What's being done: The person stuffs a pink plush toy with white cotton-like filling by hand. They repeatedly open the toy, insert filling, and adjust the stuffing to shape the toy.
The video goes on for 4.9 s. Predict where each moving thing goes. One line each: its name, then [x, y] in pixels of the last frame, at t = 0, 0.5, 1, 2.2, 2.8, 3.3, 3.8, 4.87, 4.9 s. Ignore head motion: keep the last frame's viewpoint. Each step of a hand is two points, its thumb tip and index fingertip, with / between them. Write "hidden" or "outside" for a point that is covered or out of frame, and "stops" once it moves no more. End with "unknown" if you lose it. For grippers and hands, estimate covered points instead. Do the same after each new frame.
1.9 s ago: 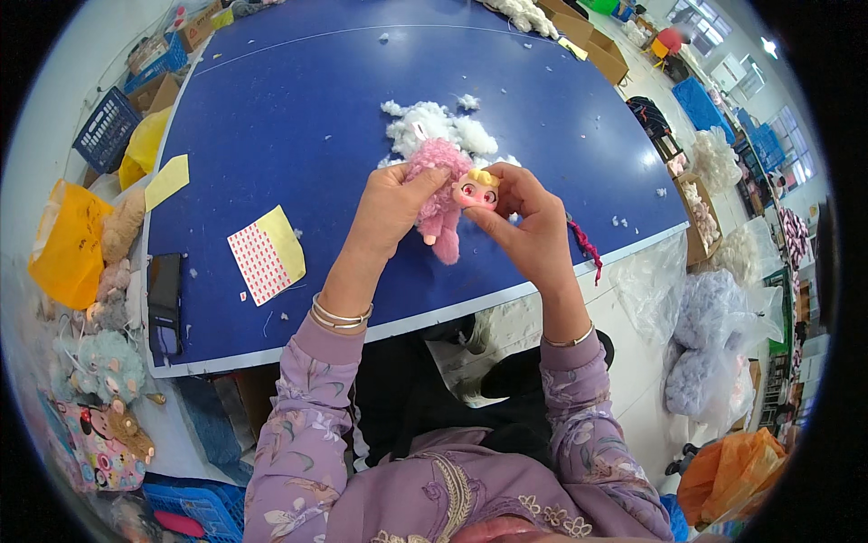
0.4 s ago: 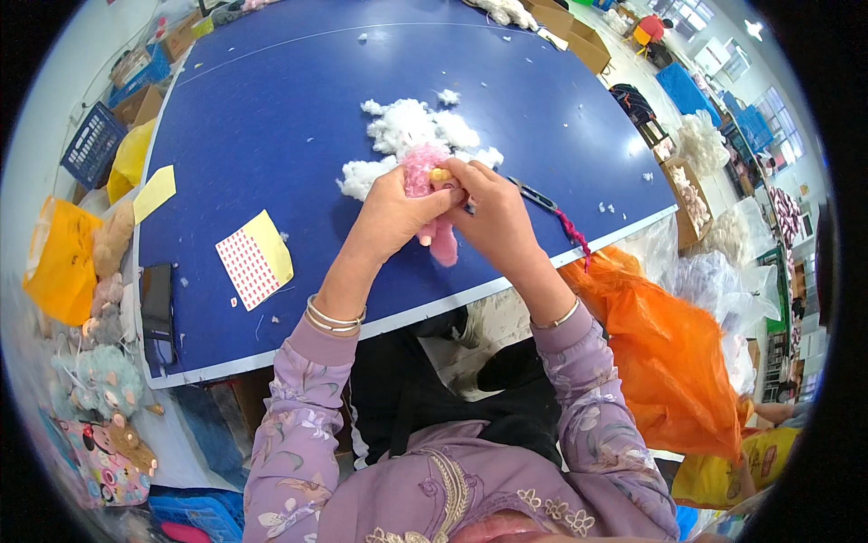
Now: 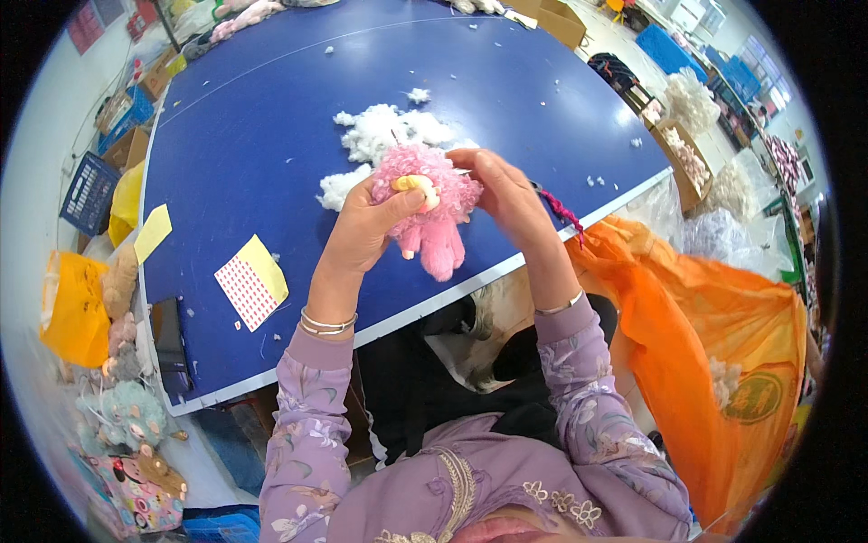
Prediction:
pink plush toy: [427, 208] [451, 231] [455, 242] [449, 236] [452, 235] [455, 236] [454, 235] [473, 204] [474, 204]
doll face with yellow hair: [416, 193] [431, 220] [434, 227] [428, 213] [445, 221] [449, 221] [450, 225] hidden hidden
left hand: [419, 191]/[425, 175] [428, 220]/[443, 194] [426, 229]/[443, 203] [423, 208]/[445, 194] [442, 219]/[455, 208] [455, 223]/[460, 207] [457, 227]/[454, 211] [460, 235]/[453, 216] [459, 236]/[454, 218]
right hand: [478, 157]/[452, 165] [479, 200]/[452, 188] [496, 232]/[451, 206] [486, 204]/[461, 197] [468, 218]/[451, 201] [473, 214]/[460, 201] [473, 221]/[462, 214] [481, 251]/[485, 238] [482, 250]/[489, 236]

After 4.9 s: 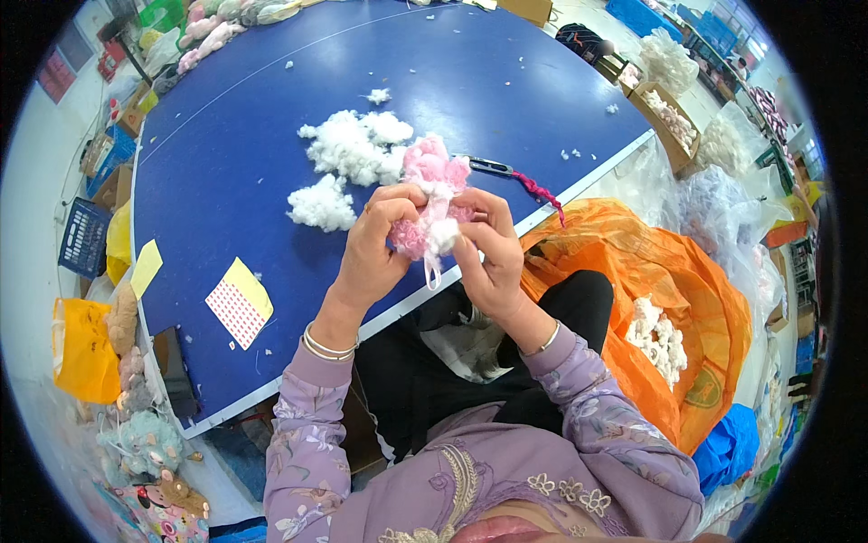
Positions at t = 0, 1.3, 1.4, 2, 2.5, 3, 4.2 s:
pink plush toy: [433, 198] [445, 215] [448, 212] [447, 207] [450, 215] [460, 213] [456, 224]
left hand: [424, 232]/[413, 215] [441, 237]/[434, 237] [435, 226]/[430, 224] [436, 228]/[426, 210] [434, 226]/[429, 205] [438, 228]/[444, 219] [457, 244]/[448, 210]
right hand: [447, 243]/[451, 229] [444, 244]/[462, 205] [441, 241]/[461, 203] [461, 234]/[465, 198] [471, 234]/[463, 195] [480, 236]/[464, 187] [462, 232]/[464, 201]

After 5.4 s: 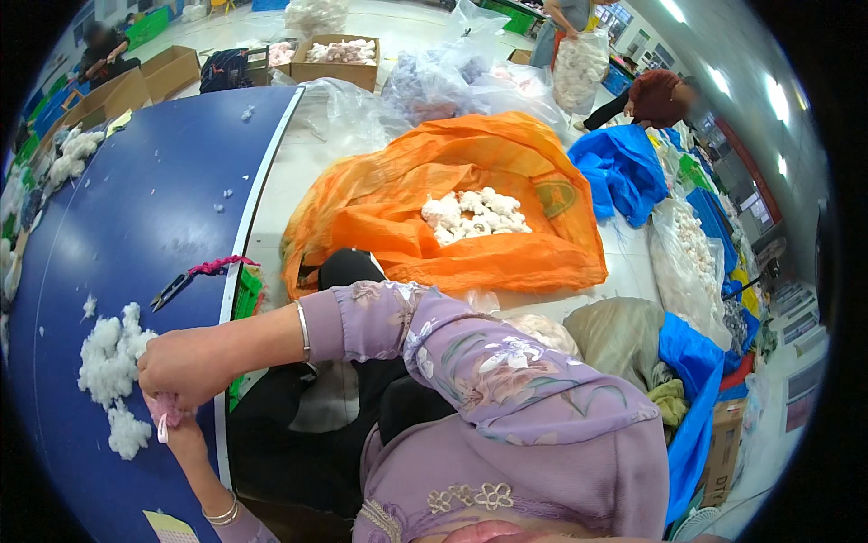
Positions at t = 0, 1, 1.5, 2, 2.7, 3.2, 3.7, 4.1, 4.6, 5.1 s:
pink plush toy: [165, 407] [166, 379] [168, 385] [181, 365] [152, 377] [163, 383] [165, 391] [188, 393] [199, 384] [176, 356]
left hand: [183, 398]/[162, 381] [167, 371]/[149, 358] [172, 376]/[152, 359] [183, 367]/[170, 367] [161, 376]/[147, 359] [133, 393]/[149, 373] [132, 390]/[148, 366] [151, 370]/[158, 355] [163, 365]/[156, 355] [185, 368]/[153, 359]
right hand: [185, 410]/[171, 394] [164, 366]/[165, 350] [177, 362]/[171, 346] [187, 357]/[171, 335] [180, 379]/[161, 374] [196, 413]/[176, 413] [191, 409]/[171, 394] [183, 383]/[162, 363] [190, 365]/[177, 349] [184, 355]/[188, 333]

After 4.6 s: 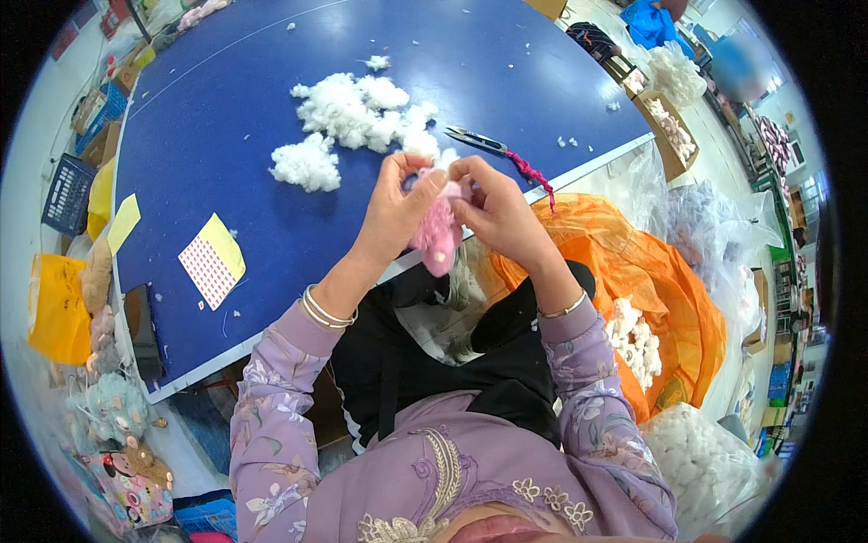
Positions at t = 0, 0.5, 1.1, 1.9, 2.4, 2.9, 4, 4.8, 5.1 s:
pink plush toy: [438, 220] [450, 184] [433, 214] [435, 227] [447, 227] [445, 205] [454, 198] [445, 217] [444, 227]
left hand: [438, 176]/[427, 160] [443, 198]/[432, 161] [435, 179]/[452, 180] [440, 180]/[453, 182] [444, 187]/[454, 195] [447, 203]/[439, 172] [445, 203]/[443, 198] [447, 196]/[445, 184] [447, 199]/[448, 183]
right hand: [453, 203]/[457, 181] [457, 191]/[479, 185] [463, 198]/[459, 192] [460, 208]/[456, 197] [465, 198]/[471, 190] [466, 198]/[478, 195] [472, 188]/[483, 194] [467, 202]/[469, 190] [474, 213]/[471, 202]

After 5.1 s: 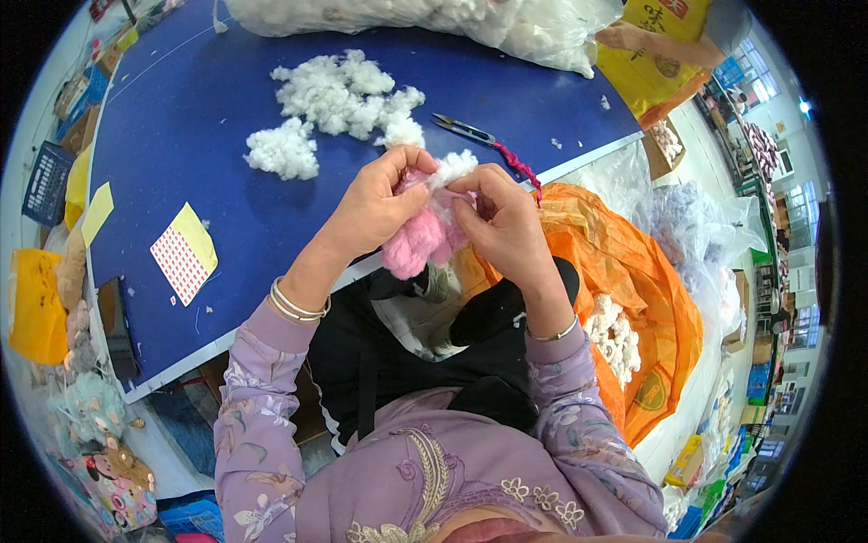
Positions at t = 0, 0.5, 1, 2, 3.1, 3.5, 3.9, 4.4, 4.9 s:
pink plush toy: [426, 220] [427, 230] [445, 238] [445, 256] [456, 264] [456, 248] stops
left hand: [430, 191]/[432, 173] [427, 196]/[434, 197] [434, 209]/[437, 198] [436, 230]/[448, 228] [451, 232]/[462, 221] [454, 225]/[462, 217] [439, 206]/[454, 207] stops
right hand: [459, 206]/[455, 194] [459, 212]/[455, 196] [469, 203]/[464, 193] [465, 225]/[453, 215] [479, 238]/[473, 226] [479, 217]/[470, 206] [471, 208]/[462, 196] stops

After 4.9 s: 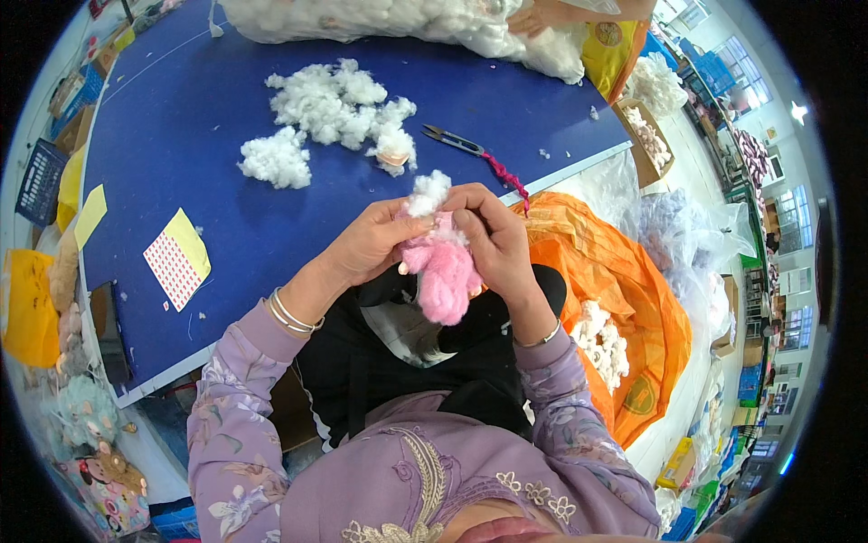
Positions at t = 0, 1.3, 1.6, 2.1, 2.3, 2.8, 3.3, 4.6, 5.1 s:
pink plush toy: [441, 257] [443, 284] [444, 261] [445, 260] [444, 267] [450, 276] [450, 265] [441, 246] [438, 242]
left hand: [428, 220]/[445, 211] [428, 255]/[449, 256] [442, 252]/[445, 246] [447, 243]/[452, 238] [449, 243]/[454, 238] [444, 243]/[455, 237] [444, 238]/[454, 222] [436, 225]/[440, 223] [432, 222]/[435, 207]
right hand: [458, 215]/[450, 207] [467, 267]/[460, 254] [466, 250]/[461, 238] [473, 252]/[469, 241] [475, 253]/[470, 240] [475, 254]/[469, 244] [470, 235]/[469, 225] [450, 233]/[452, 229] [449, 230]/[456, 230]

